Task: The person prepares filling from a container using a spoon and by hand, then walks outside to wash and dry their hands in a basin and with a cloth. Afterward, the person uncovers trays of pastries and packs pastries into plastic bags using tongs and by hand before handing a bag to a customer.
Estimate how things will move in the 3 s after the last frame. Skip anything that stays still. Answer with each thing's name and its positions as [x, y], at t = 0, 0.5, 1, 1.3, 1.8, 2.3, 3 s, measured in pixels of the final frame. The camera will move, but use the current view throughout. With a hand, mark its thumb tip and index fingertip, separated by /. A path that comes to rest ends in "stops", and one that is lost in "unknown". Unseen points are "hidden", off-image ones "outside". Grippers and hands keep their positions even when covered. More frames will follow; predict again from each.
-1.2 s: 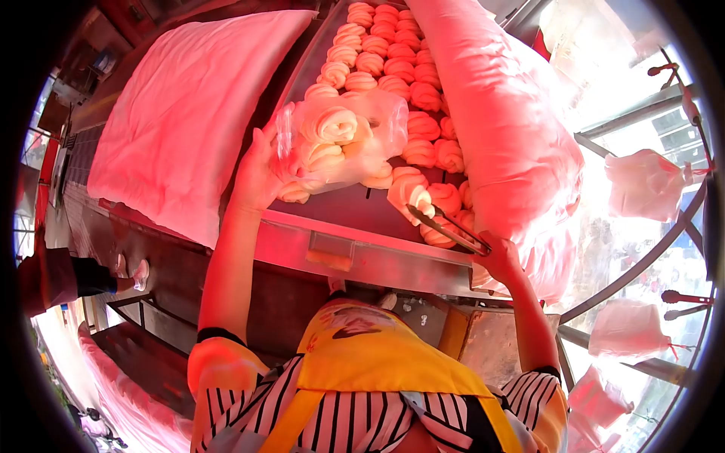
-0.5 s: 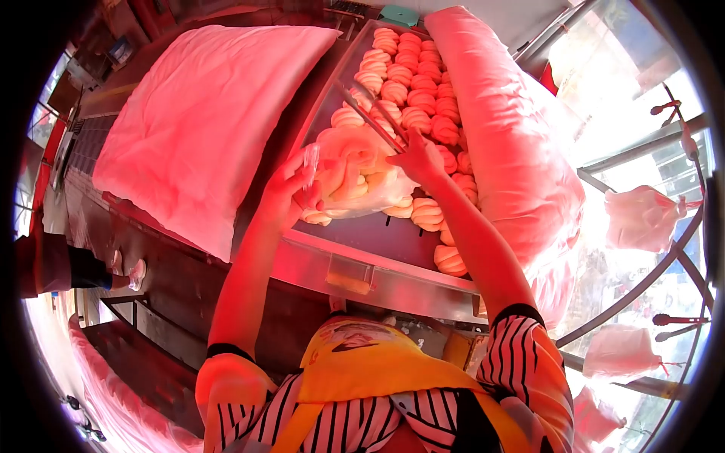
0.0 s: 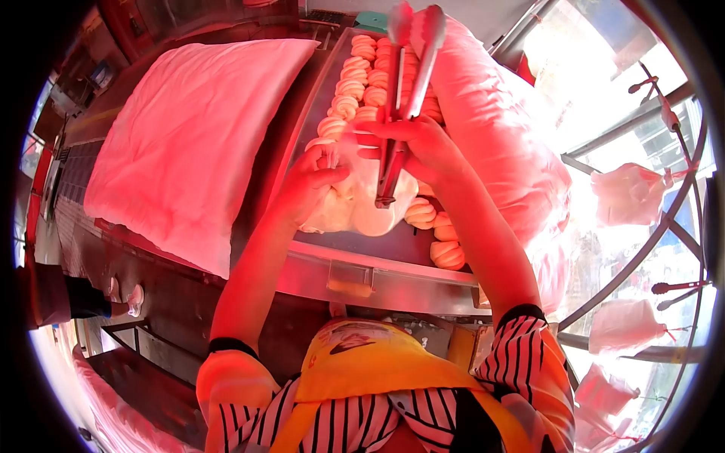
clear plastic bag of pastries: [357, 190] [316, 204] [154, 381] [166, 409] [106, 340] [79, 308] [37, 262]
metal tongs: [406, 102] [574, 171] [328, 194] [291, 218] [366, 190] [362, 202] [362, 202]
large white quilt cover: [498, 147] [517, 171] [496, 173] [438, 174] [373, 139] stops
left hand: [341, 164]/[344, 152] [243, 192]/[254, 201] [113, 391]/[114, 381] [115, 413]/[114, 407] [67, 357]/[67, 352] [45, 308]/[44, 303] [66, 284]/[68, 286]
right hand: [376, 124]/[376, 119] [559, 193]/[568, 195] [356, 222]/[350, 209] [324, 257]/[331, 235] [364, 206]/[398, 192] [166, 189]/[169, 171] [88, 219]/[90, 207]

